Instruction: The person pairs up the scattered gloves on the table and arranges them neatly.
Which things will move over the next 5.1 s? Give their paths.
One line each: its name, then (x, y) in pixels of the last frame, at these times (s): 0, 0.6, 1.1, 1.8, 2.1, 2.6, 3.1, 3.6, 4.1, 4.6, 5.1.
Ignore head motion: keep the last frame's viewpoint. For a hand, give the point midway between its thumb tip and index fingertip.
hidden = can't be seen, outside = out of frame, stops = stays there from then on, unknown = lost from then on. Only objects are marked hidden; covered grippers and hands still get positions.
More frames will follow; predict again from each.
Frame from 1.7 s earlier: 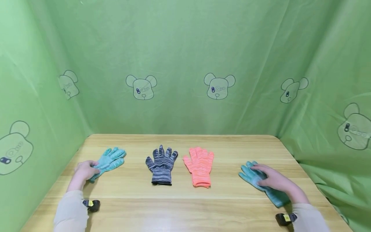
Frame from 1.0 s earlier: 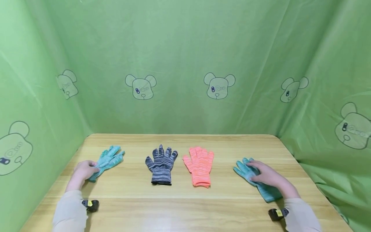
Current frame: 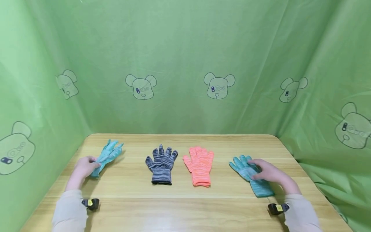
teal knit glove: (106, 157) (106, 156) (106, 154) (109, 150) (111, 149) (113, 148) (117, 146) (121, 145) (126, 145) (130, 144) (136, 142)
teal knit glove: (252, 175) (250, 173) (245, 171) (241, 167) stops
left hand: (109, 161) (109, 159) (109, 158) (113, 156) (114, 155) (117, 154) (120, 152) (125, 151) (130, 152) (133, 151) (140, 148)
right hand: (257, 169) (255, 169) (250, 167) (246, 163) (245, 162) (243, 161) (243, 161) (244, 161) (245, 161) (248, 157) (249, 154)

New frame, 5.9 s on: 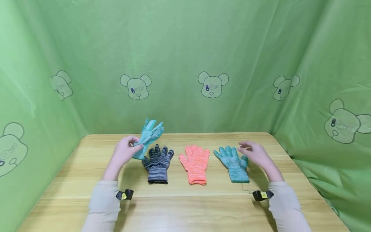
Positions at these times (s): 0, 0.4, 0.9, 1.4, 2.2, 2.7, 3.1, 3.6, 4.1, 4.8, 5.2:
teal knit glove: (147, 137) (154, 136) (163, 135) (168, 135) (179, 133) (183, 134) (187, 134) (191, 136) (197, 137) (202, 139) (203, 140)
left hand: (151, 144) (157, 143) (166, 142) (173, 141) (182, 140) (187, 141) (191, 141) (196, 142) (201, 144) (206, 146) (208, 147)
right hand: (247, 144) (247, 142) (246, 139) (244, 139) (237, 135) (231, 135) (226, 135) (221, 136) stops

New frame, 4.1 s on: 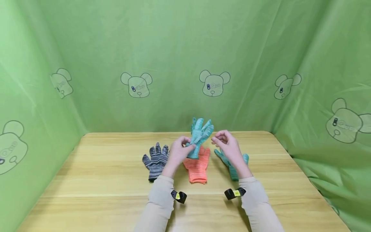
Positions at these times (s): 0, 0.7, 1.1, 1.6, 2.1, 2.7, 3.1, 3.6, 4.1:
teal knit glove: (198, 137) (203, 139) (204, 139) (207, 141) (212, 141) (216, 145) (219, 145) (224, 148) (227, 149)
left hand: (202, 144) (207, 145) (209, 146) (213, 147) (216, 146) (221, 147) (225, 147) (229, 150) (233, 152)
right hand: (222, 136) (222, 137) (223, 138) (225, 138) (228, 137) (232, 137) (234, 137) (238, 140) (242, 142)

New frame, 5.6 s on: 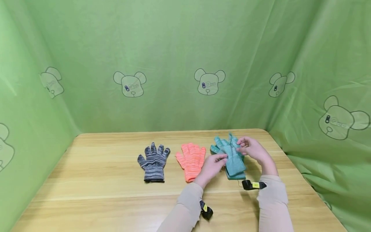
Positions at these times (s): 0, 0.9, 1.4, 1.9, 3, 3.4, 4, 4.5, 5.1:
right hand: (245, 146) (247, 148) (248, 146) (247, 149) (250, 156) (249, 156) (249, 159) stops

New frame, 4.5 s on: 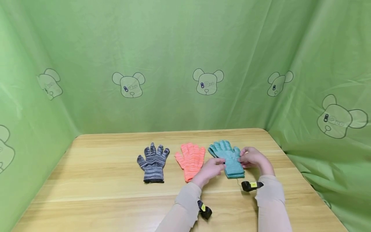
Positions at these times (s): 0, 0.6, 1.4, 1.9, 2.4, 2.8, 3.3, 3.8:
left hand: (235, 162) (237, 161) (236, 162) (230, 156) (229, 150) (232, 153) stops
right hand: (247, 158) (247, 158) (248, 159) (249, 155) (246, 150) (244, 152) (247, 155) (246, 152)

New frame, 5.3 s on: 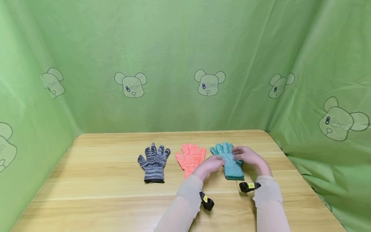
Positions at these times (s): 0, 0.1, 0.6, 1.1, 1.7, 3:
left hand: (233, 159) (233, 159) (233, 158) (232, 154) (229, 149) (199, 142)
right hand: (241, 153) (241, 153) (242, 152) (245, 148) (246, 143) (247, 135)

